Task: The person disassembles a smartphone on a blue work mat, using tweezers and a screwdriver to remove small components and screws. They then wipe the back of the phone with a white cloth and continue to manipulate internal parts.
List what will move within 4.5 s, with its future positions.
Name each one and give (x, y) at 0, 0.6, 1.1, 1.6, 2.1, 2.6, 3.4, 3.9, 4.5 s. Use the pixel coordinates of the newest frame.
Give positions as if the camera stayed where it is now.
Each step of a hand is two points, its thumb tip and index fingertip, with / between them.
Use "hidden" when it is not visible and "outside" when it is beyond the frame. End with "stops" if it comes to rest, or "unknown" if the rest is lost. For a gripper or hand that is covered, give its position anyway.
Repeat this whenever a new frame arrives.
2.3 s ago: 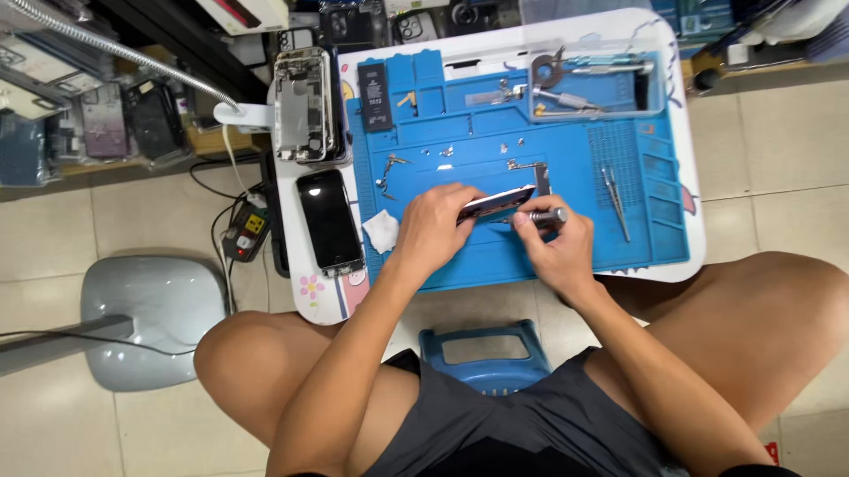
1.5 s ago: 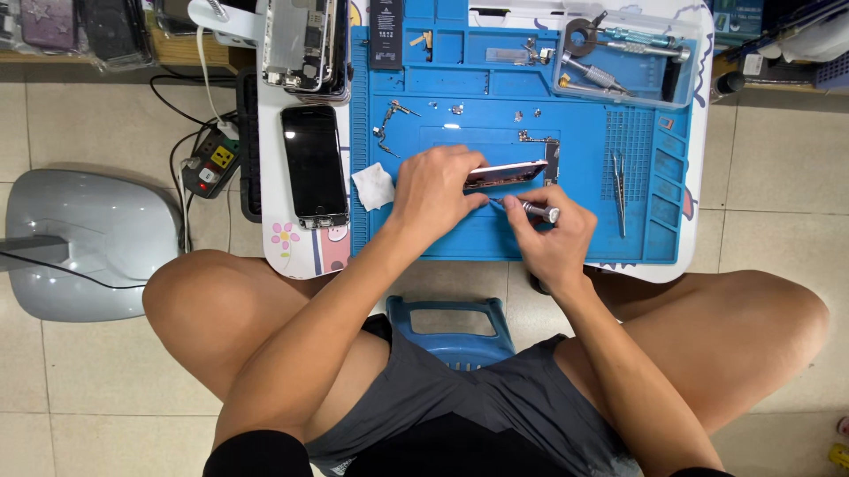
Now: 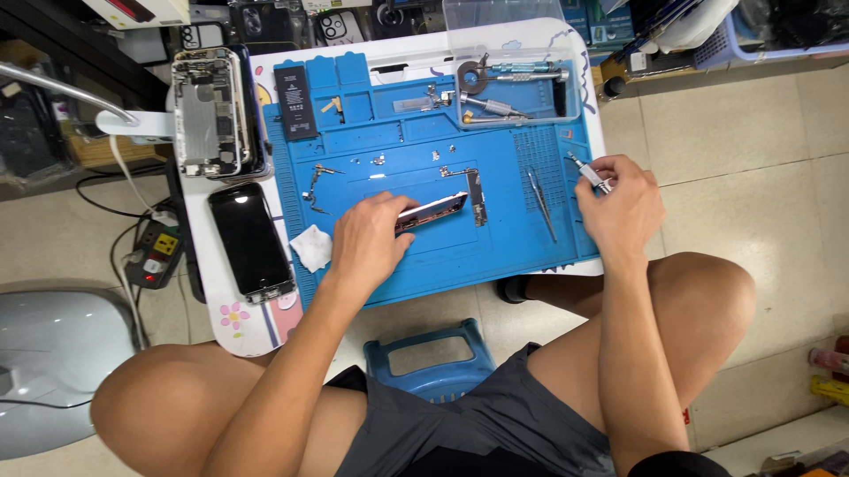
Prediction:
curved metal tweezers: (541, 204) (541, 204) (541, 204) (536, 197) (451, 241) (445, 238) (442, 234) (441, 236) (451, 235)
left hand: (406, 239)/(414, 209) (393, 232)/(412, 207) (388, 228)/(412, 207) (392, 231)/(411, 212) (396, 230)/(411, 207) (396, 229)/(409, 220) stops
right hand: (587, 181)/(595, 173) (584, 181)/(588, 165) (529, 191)/(540, 193) (533, 203)/(539, 195) (442, 239)/(439, 232) (442, 232)/(438, 229) (440, 230)/(439, 228) (439, 230)/(438, 227) (447, 232)/(443, 226)

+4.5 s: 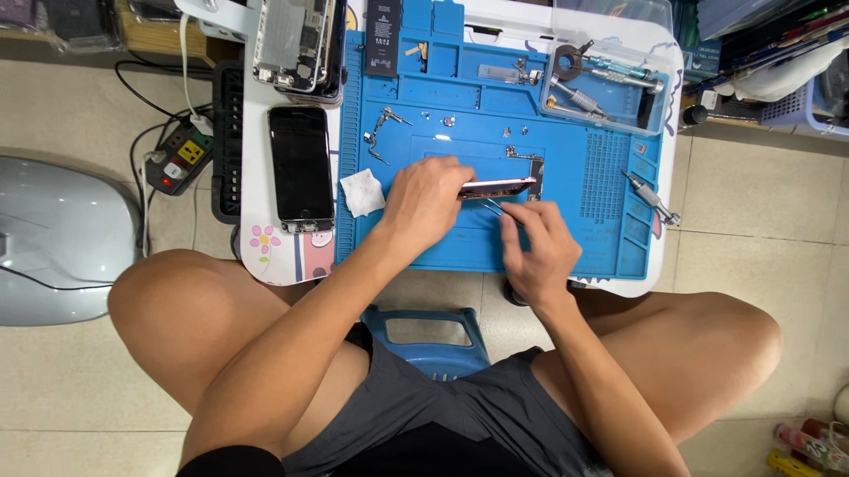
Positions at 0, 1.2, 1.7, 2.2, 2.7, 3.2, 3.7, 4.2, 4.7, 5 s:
curved metal tweezers: (508, 216) (550, 250) (565, 276) (535, 267) (528, 250) (521, 252) (518, 253) (522, 254) stops
right hand: (505, 213)/(502, 205) (533, 243)/(527, 239) (549, 268)/(538, 270) (513, 262)/(515, 255) (513, 251)/(505, 245) (508, 250)/(506, 248) (505, 249)/(499, 243) (507, 250)/(502, 244) stops

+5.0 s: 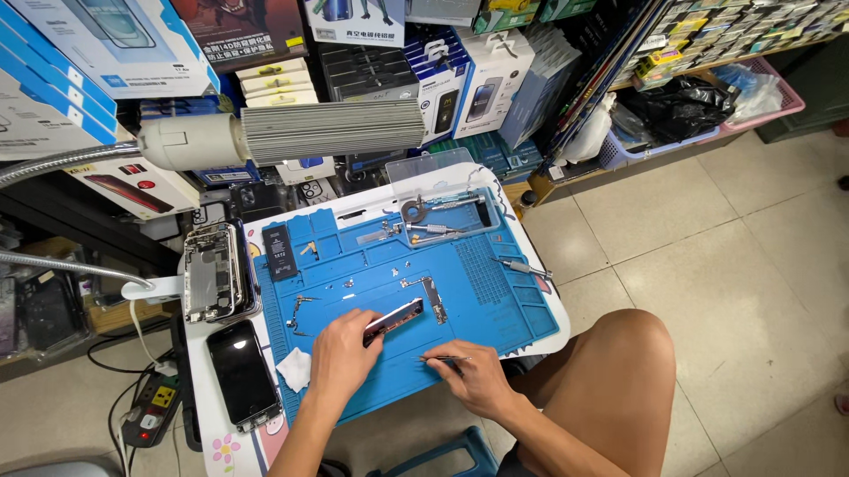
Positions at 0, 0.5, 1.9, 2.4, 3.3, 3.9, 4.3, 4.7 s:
curved metal tweezers: (444, 359) (439, 359) (431, 365) (437, 347) (419, 338) stops
right hand: (429, 363)/(426, 355) (424, 363)/(418, 356) (415, 362)/(410, 361) (424, 345)/(420, 344) (403, 336)/(402, 338) stops

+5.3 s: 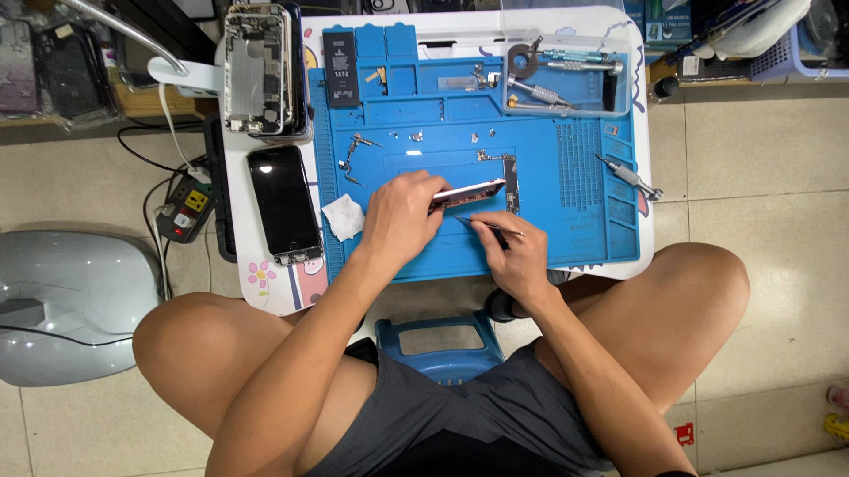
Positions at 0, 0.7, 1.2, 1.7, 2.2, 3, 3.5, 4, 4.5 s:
curved metal tweezers: (492, 227) (493, 229) (492, 228) (497, 233) (494, 236) (493, 237) (506, 218) (498, 210) (496, 208)
right hand: (477, 218)/(470, 218) (477, 221)/(471, 222) (475, 221)/(470, 222) (481, 224)/(473, 225) (478, 226)/(470, 229) (477, 228)/(470, 229) (491, 211)/(480, 213) (480, 201)/(492, 201) (477, 196)/(495, 200)

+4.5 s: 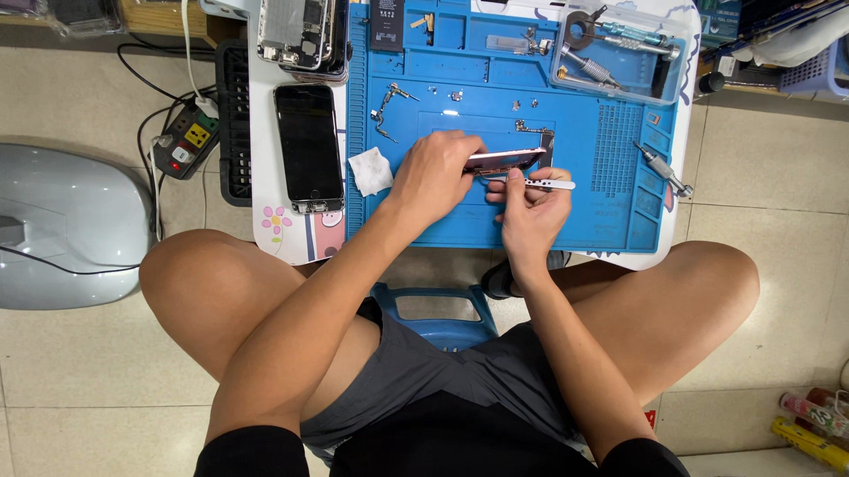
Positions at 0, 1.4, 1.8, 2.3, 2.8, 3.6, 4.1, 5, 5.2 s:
curved metal tweezers: (532, 183) (535, 188) (531, 186) (532, 187) (532, 187) (508, 211) (514, 205) (509, 214) (509, 216)
right hand: (515, 168)/(532, 174) (519, 173)/(532, 179) (514, 172)/(528, 177) (515, 172)/(525, 177) (515, 174)/(526, 179) (495, 202)/(494, 191) (502, 191)/(498, 181) (498, 202)/(494, 193) (496, 200)/(491, 190)

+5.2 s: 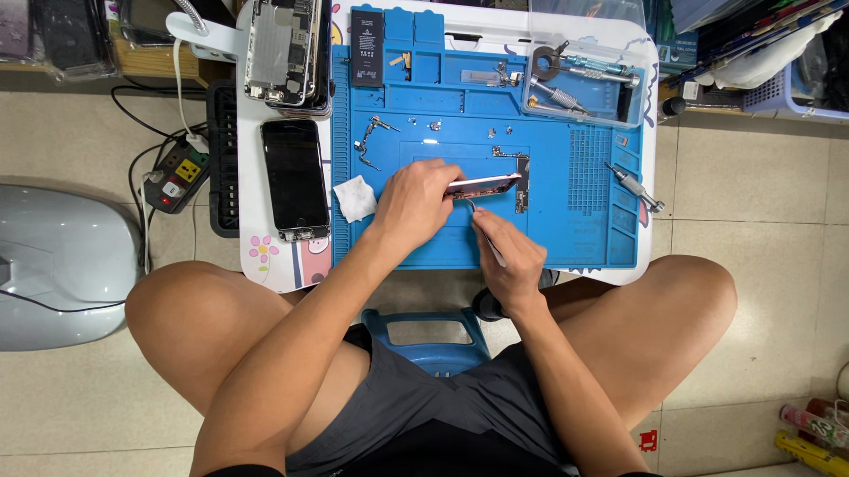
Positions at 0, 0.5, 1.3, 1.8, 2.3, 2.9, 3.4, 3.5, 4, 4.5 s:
curved metal tweezers: (488, 237) (486, 245) (485, 237) (484, 239) (483, 238) (478, 240) (477, 242) (476, 243) (574, 218) (583, 193)
right hand: (475, 222)/(470, 213) (473, 224)/(467, 214) (473, 223)/(466, 215) (473, 222)/(467, 213) (473, 221)/(468, 215) (472, 221)/(466, 215) (472, 222)/(467, 216) (473, 221)/(468, 215) (578, 205)/(579, 190) (599, 207)/(596, 187)

